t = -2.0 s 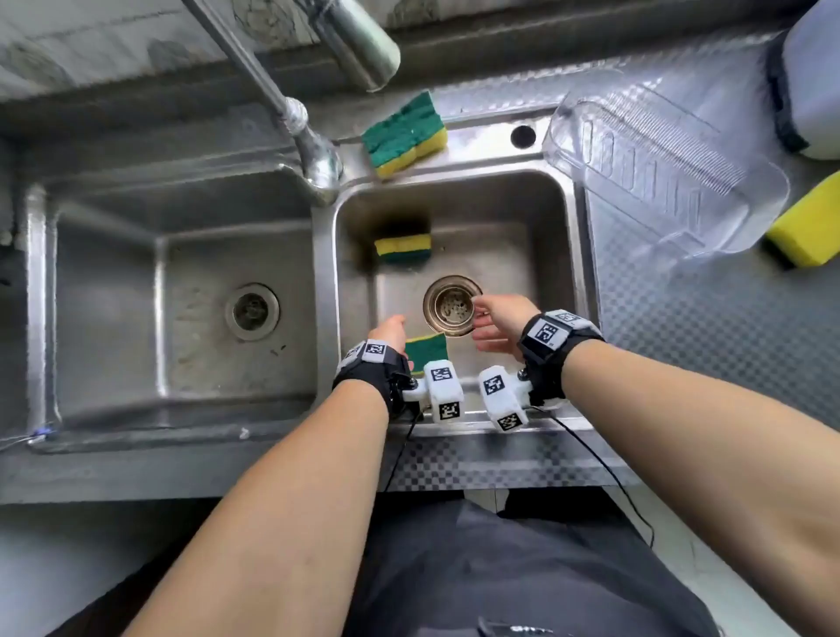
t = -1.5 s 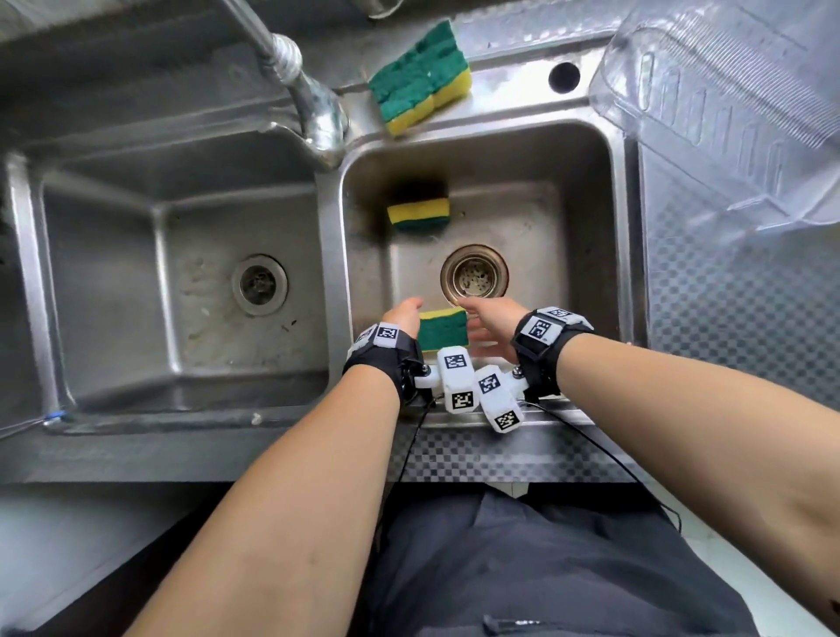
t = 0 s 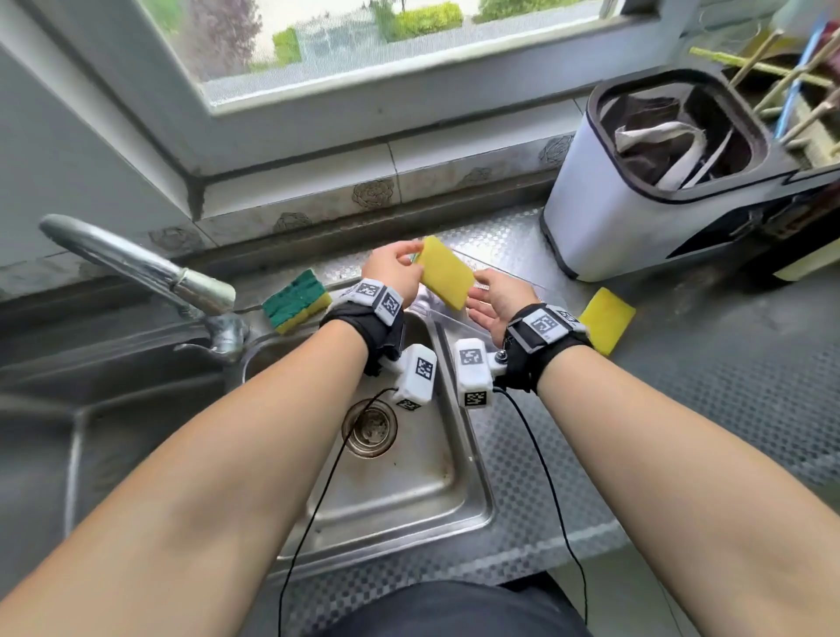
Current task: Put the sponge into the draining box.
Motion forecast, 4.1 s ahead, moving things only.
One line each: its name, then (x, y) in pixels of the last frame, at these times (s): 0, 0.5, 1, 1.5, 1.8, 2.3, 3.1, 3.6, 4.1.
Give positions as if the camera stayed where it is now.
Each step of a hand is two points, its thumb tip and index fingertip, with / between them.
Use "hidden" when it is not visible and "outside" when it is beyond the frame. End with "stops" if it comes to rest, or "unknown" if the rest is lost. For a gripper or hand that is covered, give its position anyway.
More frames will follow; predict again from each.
yellow and green sponge: (445, 272) (433, 274) (421, 265) stops
yellow and green sponge: (324, 380) (324, 380) (324, 380) (324, 380) (324, 380) (335, 369) (440, 290) (459, 284) (461, 285)
left hand: (421, 266)/(424, 243) (410, 270)/(410, 253) (331, 314)/(336, 310) (308, 383)/(308, 373) (321, 381)/(308, 364) (325, 382)/(321, 365) (423, 285)/(414, 274) (440, 284)/(434, 277) (433, 290)/(429, 278)
right hand: (471, 275)/(467, 277) (457, 274)/(455, 282) (403, 284)/(400, 293) (357, 350)/(354, 359) (354, 361)/(351, 370) (362, 352)/(363, 358) (461, 294)/(478, 282) (480, 287)/(481, 289) (478, 280)/(481, 287)

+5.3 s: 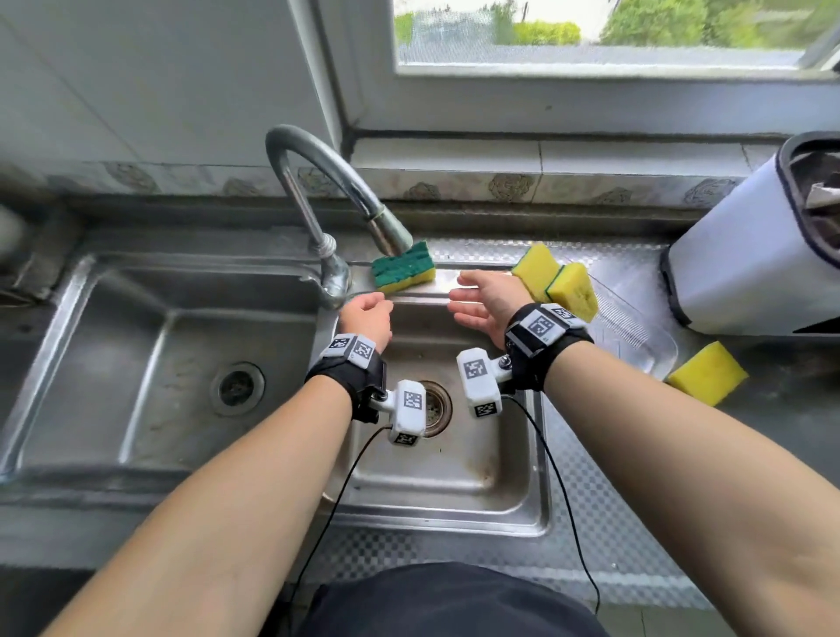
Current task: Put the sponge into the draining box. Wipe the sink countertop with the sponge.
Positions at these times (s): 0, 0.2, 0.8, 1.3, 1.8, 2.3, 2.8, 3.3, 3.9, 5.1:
yellow and green sponge: (403, 268) (403, 268) (412, 264) (444, 274) (550, 286) (603, 305) (602, 318) stops
yellow and green sponge: (707, 374) (707, 374) (707, 374) (707, 374) (707, 374) (707, 374) (707, 374) (707, 374) (705, 376) (539, 384)
left hand: (390, 301)/(388, 294) (388, 289)/(378, 284) (392, 274)/(370, 269) (426, 289)/(419, 263) (534, 271)/(524, 264) (622, 281)/(608, 281) (608, 305)/(599, 294) (604, 300)/(604, 290) (739, 393)/(722, 384) (516, 398)/(520, 375)
right hand: (460, 274)/(453, 281) (448, 269)/(443, 274) (422, 257)/(424, 257) (481, 273)/(477, 269) (591, 298)/(592, 294) (645, 321)/(629, 322) (628, 325)/(628, 340) (652, 325)/(637, 329) (753, 363)/(745, 363) (557, 382)/(554, 375)

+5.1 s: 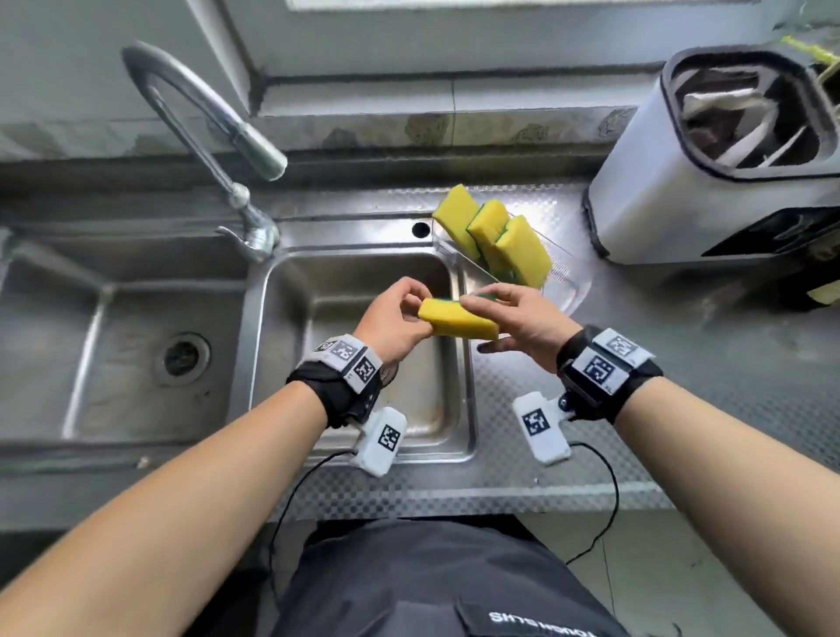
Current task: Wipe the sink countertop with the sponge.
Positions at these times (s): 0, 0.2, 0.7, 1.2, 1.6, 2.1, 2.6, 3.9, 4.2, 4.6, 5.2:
yellow and green sponge: (458, 318) (443, 325) (456, 394) (455, 430) (337, 463) (234, 427) (256, 336) (340, 230) (356, 220) (324, 226) (440, 319)
left hand: (431, 330)/(433, 306) (414, 341)/(408, 323) (401, 365)/(402, 362) (380, 387)/(384, 385) (317, 377)/(324, 376) (203, 389)/(205, 389) (224, 336)/(236, 319) (271, 292)/(276, 283) (257, 330)/(263, 323) (260, 335)/(266, 329) (334, 328)/(340, 326)
right hand: (461, 306)/(463, 303) (433, 338)/(433, 317) (451, 412)/(449, 403) (437, 448)/(457, 438) (309, 484)/(335, 470) (225, 440)/(228, 438) (239, 342)/(238, 342) (339, 240)/(344, 237) (341, 228)/(360, 225) (314, 234)/(327, 236) (447, 324)/(450, 324)

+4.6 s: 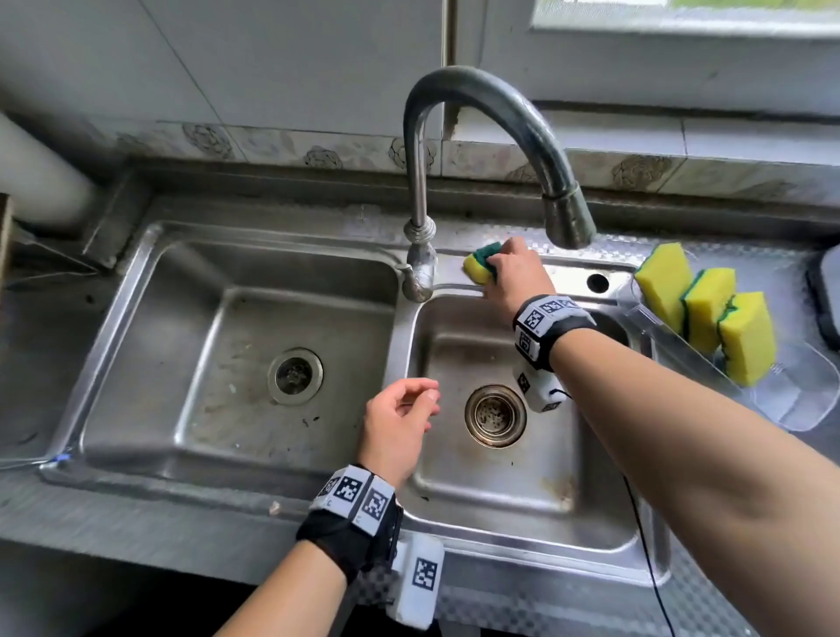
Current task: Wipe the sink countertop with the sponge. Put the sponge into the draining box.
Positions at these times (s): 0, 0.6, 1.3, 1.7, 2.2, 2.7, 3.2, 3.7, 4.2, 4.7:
yellow and green sponge: (483, 264) (613, 392) (639, 535) (655, 455) (759, 403) (786, 360) (778, 359) stops
left hand: (429, 393)/(437, 387) (500, 390)/(508, 389) (603, 457)/(608, 453) (665, 452)/(661, 423) (773, 407)/(761, 379) (816, 357)/(796, 336) (807, 346)/(778, 332) (813, 348)/(783, 335) (703, 308)/(695, 313) (706, 249)/(655, 262)
right hand: (479, 274)/(488, 275) (638, 407)/(633, 404) (667, 548)/(638, 530) (711, 457)/(683, 453) (808, 429)/(828, 423) (812, 408)/(838, 365) (801, 390)/(819, 359) (794, 391)/(814, 363) outside (813, 391)/(800, 390)

